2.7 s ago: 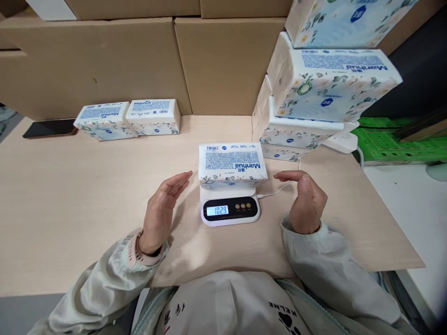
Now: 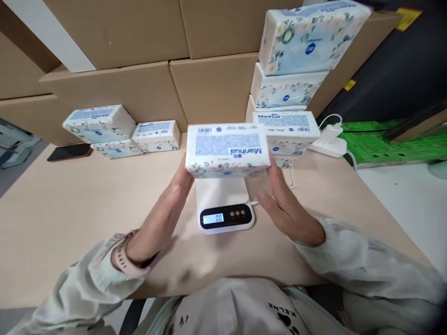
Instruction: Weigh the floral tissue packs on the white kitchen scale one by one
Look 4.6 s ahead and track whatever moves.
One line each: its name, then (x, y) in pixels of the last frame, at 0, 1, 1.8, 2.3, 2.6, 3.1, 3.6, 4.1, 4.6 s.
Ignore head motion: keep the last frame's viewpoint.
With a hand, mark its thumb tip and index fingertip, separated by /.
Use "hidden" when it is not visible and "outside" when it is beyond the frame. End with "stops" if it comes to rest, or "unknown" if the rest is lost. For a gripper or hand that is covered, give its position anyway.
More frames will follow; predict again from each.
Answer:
floral tissue pack: (228, 150) (217, 170) (217, 170) (217, 170) (217, 170) (189, 141) (142, 120) stops
floral tissue pack: (286, 131) (286, 131) (286, 131) (286, 131) (286, 131) (286, 131) (286, 131) (286, 131) (257, 133)
left hand: (182, 178)/(208, 151) (151, 200)/(159, 180) (157, 198)/(169, 186) (159, 199)/(169, 186) (162, 199)/(172, 185) (175, 165)/(164, 137) (153, 125)/(136, 112) (203, 117)/(215, 120) (221, 131)/(245, 134)
right hand: (255, 193)/(271, 145) (295, 188)/(286, 169) (293, 188)/(279, 171) (293, 188)/(270, 179) (285, 188)/(264, 177) (215, 155)/(210, 134) unknown

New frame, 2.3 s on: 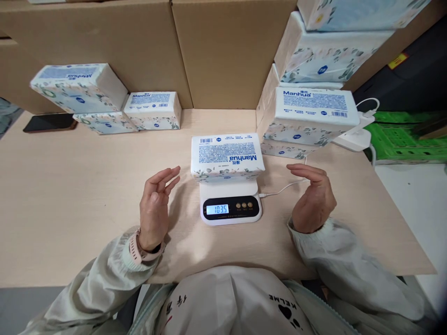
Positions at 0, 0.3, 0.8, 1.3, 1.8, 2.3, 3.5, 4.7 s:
floral tissue pack: (227, 157) (227, 157) (196, 117) (133, 86) stops
floral tissue pack: (311, 115) (311, 115) (311, 115) (311, 115) (311, 115) (293, 112) (229, 156) (229, 156)
left hand: (158, 188)/(170, 173) (161, 189)/(173, 172) (179, 148)/(164, 110) (149, 95)/(125, 75) (220, 84)/(230, 92) (255, 102)/(278, 112) (152, 182)/(167, 167) (154, 181)/(172, 171)
right hand: (320, 185)/(291, 172) (309, 184)/(283, 169) (231, 139)/(224, 111) unknown

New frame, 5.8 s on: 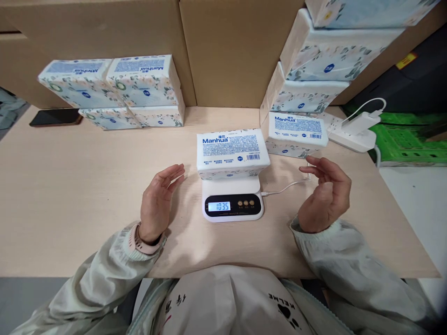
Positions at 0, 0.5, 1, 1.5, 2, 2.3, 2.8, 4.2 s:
floral tissue pack: (233, 154) (233, 154) (233, 154) (210, 120) (125, 43) (118, 35) stops
floral tissue pack: (295, 135) (295, 135) (295, 135) (295, 135) (295, 135) (295, 135) hidden (234, 157)
left hand: (157, 175)/(177, 167) (156, 176)/(181, 167) (160, 175)/(184, 166) (188, 141)/(183, 111) (92, 19)/(78, 17) outside unknown
right hand: (323, 184)/(323, 159) (322, 183)/(301, 165) (309, 178)/(287, 163) (236, 131)/(229, 106) unknown

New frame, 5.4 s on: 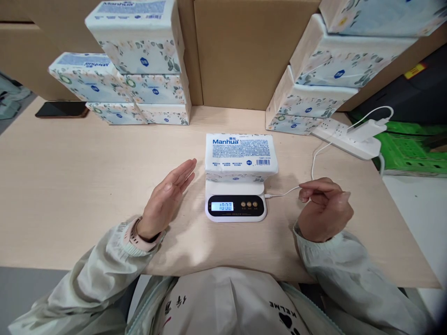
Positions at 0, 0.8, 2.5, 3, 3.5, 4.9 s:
floral tissue pack: (384, 16) (384, 16) (384, 16) outside (240, 159) (242, 157)
left hand: (173, 179)/(192, 162) (193, 169)/(206, 151) unknown
right hand: (347, 192)/(299, 187) (304, 170)/(282, 160) outside unknown

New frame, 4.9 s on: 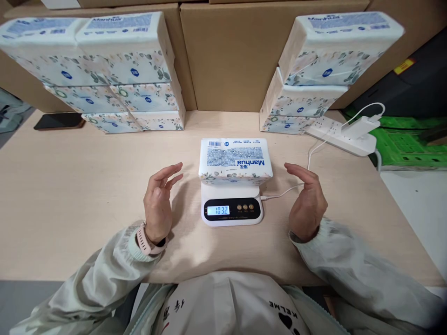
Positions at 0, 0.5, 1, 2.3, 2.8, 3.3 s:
left hand: (159, 186)/(174, 170) (158, 184)/(175, 171) (157, 183)/(178, 173) (159, 185)/(181, 180) (164, 186)/(186, 172) (168, 184)/(188, 171)
right hand: (308, 190)/(289, 169) (310, 189)/(286, 179) (315, 189)/(283, 185) (313, 190)/(282, 188) (304, 185)/(280, 182) (308, 183)/(282, 179)

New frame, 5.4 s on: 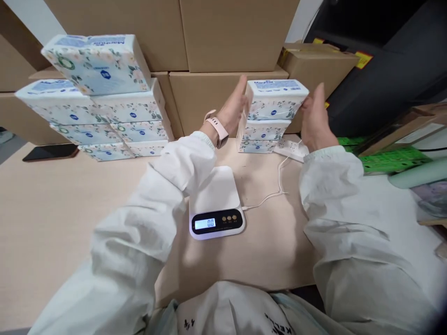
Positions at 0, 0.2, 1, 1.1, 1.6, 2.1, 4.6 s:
floral tissue pack: hidden (274, 90) (214, 177) (214, 177) (214, 177) (214, 177) hidden

